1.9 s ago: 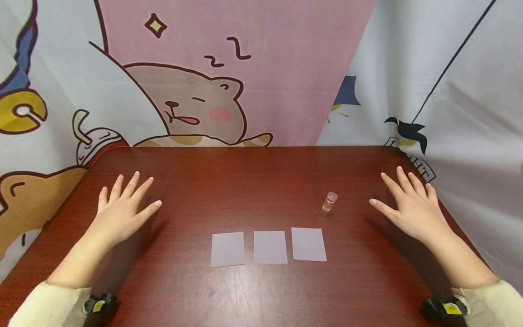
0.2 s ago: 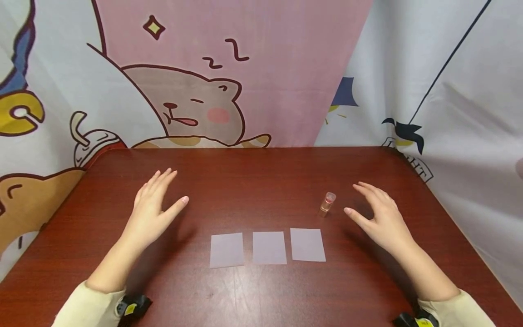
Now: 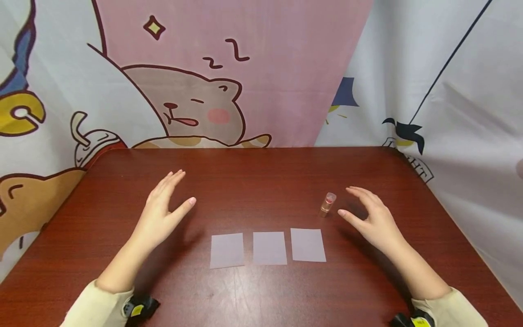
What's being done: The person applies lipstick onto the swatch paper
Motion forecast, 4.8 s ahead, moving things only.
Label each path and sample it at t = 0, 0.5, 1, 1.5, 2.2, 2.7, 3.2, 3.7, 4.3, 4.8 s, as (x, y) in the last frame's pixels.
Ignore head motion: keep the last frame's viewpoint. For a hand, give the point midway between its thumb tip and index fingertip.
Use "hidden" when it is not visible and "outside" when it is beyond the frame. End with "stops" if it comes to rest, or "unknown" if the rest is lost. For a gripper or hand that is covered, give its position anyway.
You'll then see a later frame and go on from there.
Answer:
red lipstick in gold tube: (326, 207) (326, 207) (326, 207) (326, 207) (316, 211) (304, 216) (295, 216) (288, 217) (286, 222) (287, 223)
clear plastic lipstick cap: (328, 201) (328, 201) (329, 200) (329, 201) (317, 206) (304, 209) (293, 210) (282, 211) (278, 215) (276, 216)
left hand: (194, 186) (212, 190) (229, 193) (240, 195) (251, 198) (261, 201) (274, 204) (281, 206) (284, 215) (283, 216)
right hand: (350, 202) (339, 207) (333, 212) (331, 213) (323, 217) (311, 221) (302, 223) (296, 223) (292, 227) (291, 228)

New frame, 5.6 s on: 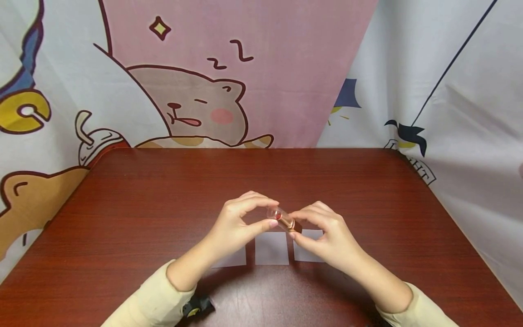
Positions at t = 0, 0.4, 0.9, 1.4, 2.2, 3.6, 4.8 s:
clear plastic lipstick cap: (276, 215) (262, 199) (244, 185) (229, 176) (215, 172) (214, 186) (212, 194)
left hand: (284, 215) (263, 196) (244, 182) (230, 172) (218, 166) (220, 181) (220, 191)

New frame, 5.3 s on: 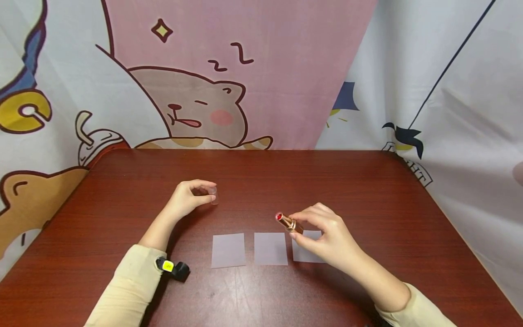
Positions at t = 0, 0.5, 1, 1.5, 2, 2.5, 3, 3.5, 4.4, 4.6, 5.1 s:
left hand: (220, 192) (219, 188) (217, 180) (217, 174) (224, 174) (236, 180) (253, 193) (266, 205) (282, 221) (285, 225) (286, 227)

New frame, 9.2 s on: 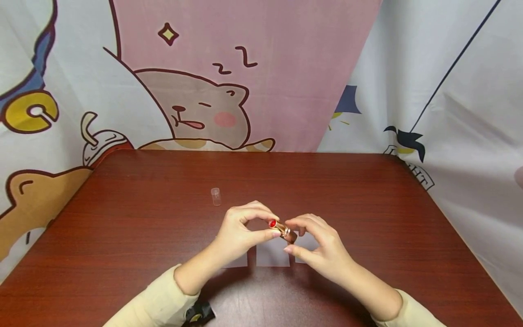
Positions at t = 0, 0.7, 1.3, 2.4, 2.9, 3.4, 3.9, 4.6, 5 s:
left hand: (286, 228) (286, 230) (287, 231) (288, 231) (287, 229) (284, 228) (264, 226) (242, 231) (234, 239)

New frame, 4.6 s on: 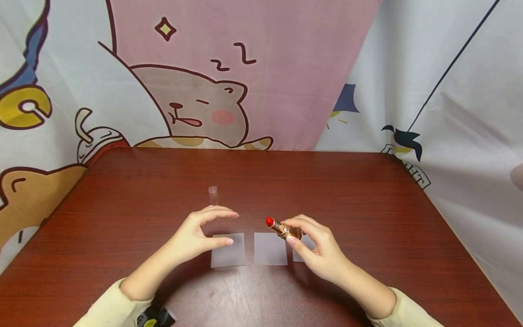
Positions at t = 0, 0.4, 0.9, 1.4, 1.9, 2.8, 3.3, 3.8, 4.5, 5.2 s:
red lipstick in gold tube: (283, 230) (280, 231) (279, 231) (277, 232) (268, 232) (255, 236) (251, 238) (247, 240) (244, 241) (241, 240)
left hand: (241, 230) (232, 238) (229, 244) (229, 249) stops
right hand: (289, 234) (288, 235) (288, 237) (286, 237) (279, 236) (263, 238) (260, 241) (257, 244) (253, 244) (250, 243)

